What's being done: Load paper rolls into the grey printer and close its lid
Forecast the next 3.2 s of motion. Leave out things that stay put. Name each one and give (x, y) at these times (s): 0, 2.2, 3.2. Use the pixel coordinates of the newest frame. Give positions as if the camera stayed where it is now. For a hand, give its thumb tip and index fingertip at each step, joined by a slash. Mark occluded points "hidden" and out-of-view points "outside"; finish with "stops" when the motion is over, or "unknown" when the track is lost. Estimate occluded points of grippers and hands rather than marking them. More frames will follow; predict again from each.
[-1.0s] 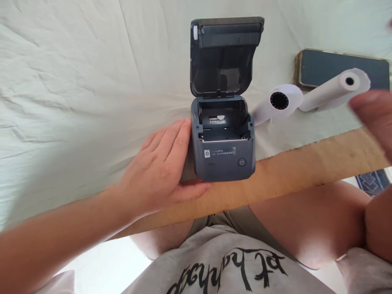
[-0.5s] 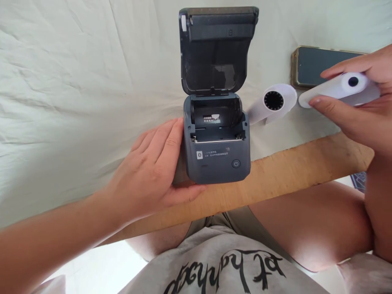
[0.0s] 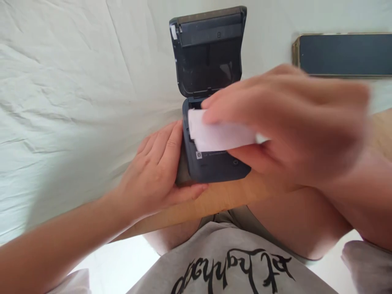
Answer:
left hand: (208, 188)/(192, 121) (204, 179)/(205, 131) (208, 189)/(194, 117)

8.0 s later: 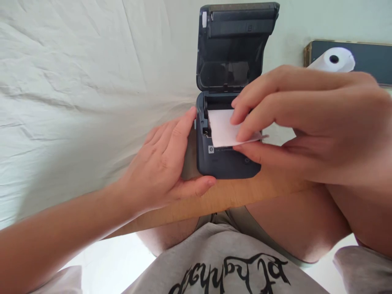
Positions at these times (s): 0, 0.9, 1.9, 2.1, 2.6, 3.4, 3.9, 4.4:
thin paper roll with wide black core: (234, 127) (231, 151) stops
left hand: (214, 187)/(206, 108) (206, 179)/(220, 149) (209, 179)/(220, 131) (210, 178)/(219, 130) (214, 172)/(212, 127) (217, 196)/(206, 130) (216, 195)/(196, 109) (216, 187)/(201, 116)

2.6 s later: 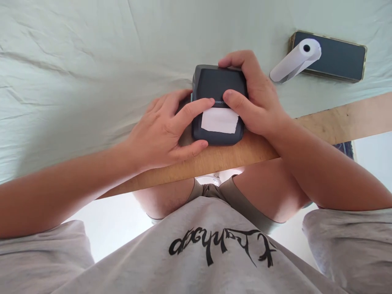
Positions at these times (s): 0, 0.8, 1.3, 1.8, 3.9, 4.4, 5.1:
grey label printer with hinged lid: (219, 105) (221, 100) (222, 100) (221, 102) (219, 97) stops
thin paper roll with wide black core: (220, 120) (220, 120) (220, 120) (220, 120) (220, 120) (242, 109) (283, 89)
left hand: (205, 141)/(205, 104) (206, 158)/(199, 109) (206, 163)/(190, 87) (206, 154)/(196, 91) (206, 146)/(195, 95) (212, 144)/(197, 96) (206, 142)/(194, 96)
right hand: (218, 96)/(209, 73) (224, 89)/(209, 65) (235, 96)/(213, 69) (242, 113)/(222, 61) (247, 56)/(252, 54) unknown

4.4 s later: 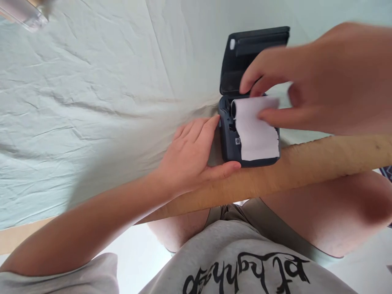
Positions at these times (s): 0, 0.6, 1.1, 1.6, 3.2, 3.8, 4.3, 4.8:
grey label printer with hinged lid: (248, 118) (248, 118) (248, 118) (248, 118) (248, 118) (248, 118) (248, 118) (247, 127)
white paper roll with narrow core: (328, 77) (328, 77) (328, 77) (328, 77) hidden (250, 124) (246, 133) (250, 143)
thin paper roll with wide black core: (275, 132) (326, 109) (313, 106) (298, 107) hidden hidden (297, 104) (297, 104)
left hand: (245, 167)/(222, 118) (237, 165)/(220, 119) (239, 165)/(221, 120) (236, 167)/(220, 119) (236, 167)/(222, 116) (234, 173)/(229, 109) (234, 182)/(236, 150) (232, 180)/(241, 143)

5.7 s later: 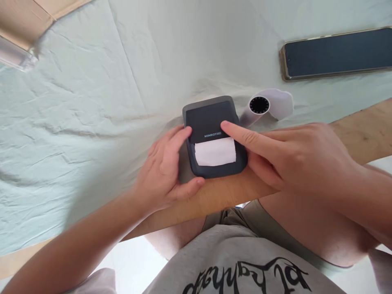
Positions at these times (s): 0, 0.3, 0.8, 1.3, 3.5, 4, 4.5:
thin paper roll with wide black core: (257, 110) (257, 110) (257, 110) (257, 110) (257, 110) (262, 116) (248, 96)
left hand: (202, 179)/(190, 123) (211, 187)/(194, 125) (216, 191)/(195, 125) (216, 194)/(194, 127) (210, 202)/(191, 125) stops
right hand: (260, 141)/(222, 125) (255, 155)/(231, 121) (254, 159)/(227, 127) (231, 119)/(230, 108) unknown

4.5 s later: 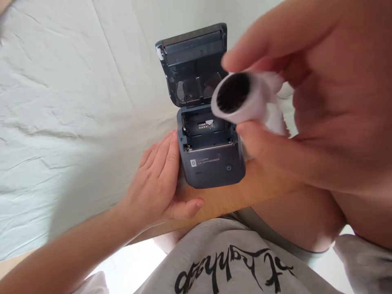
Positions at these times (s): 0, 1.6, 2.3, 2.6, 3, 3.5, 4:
grey label printer with hinged lid: (210, 137) (217, 142) (214, 144) (212, 145) (214, 143) (216, 142) (215, 134)
thin paper roll with wide black core: (248, 100) (223, 164) (218, 165) stops
left hand: (203, 213)/(186, 131) (208, 201)/(211, 170) (201, 210)/(200, 148) (202, 205)/(191, 139) (205, 196)/(187, 131) (207, 201)/(192, 132) (204, 192)/(192, 131)
right hand: (240, 108)/(203, 77) (241, 110)/(220, 84) (213, 145)/(200, 115) (215, 146)/(199, 109) (227, 134)/(211, 108) (231, 157)/(205, 97) (214, 118)/(211, 96)

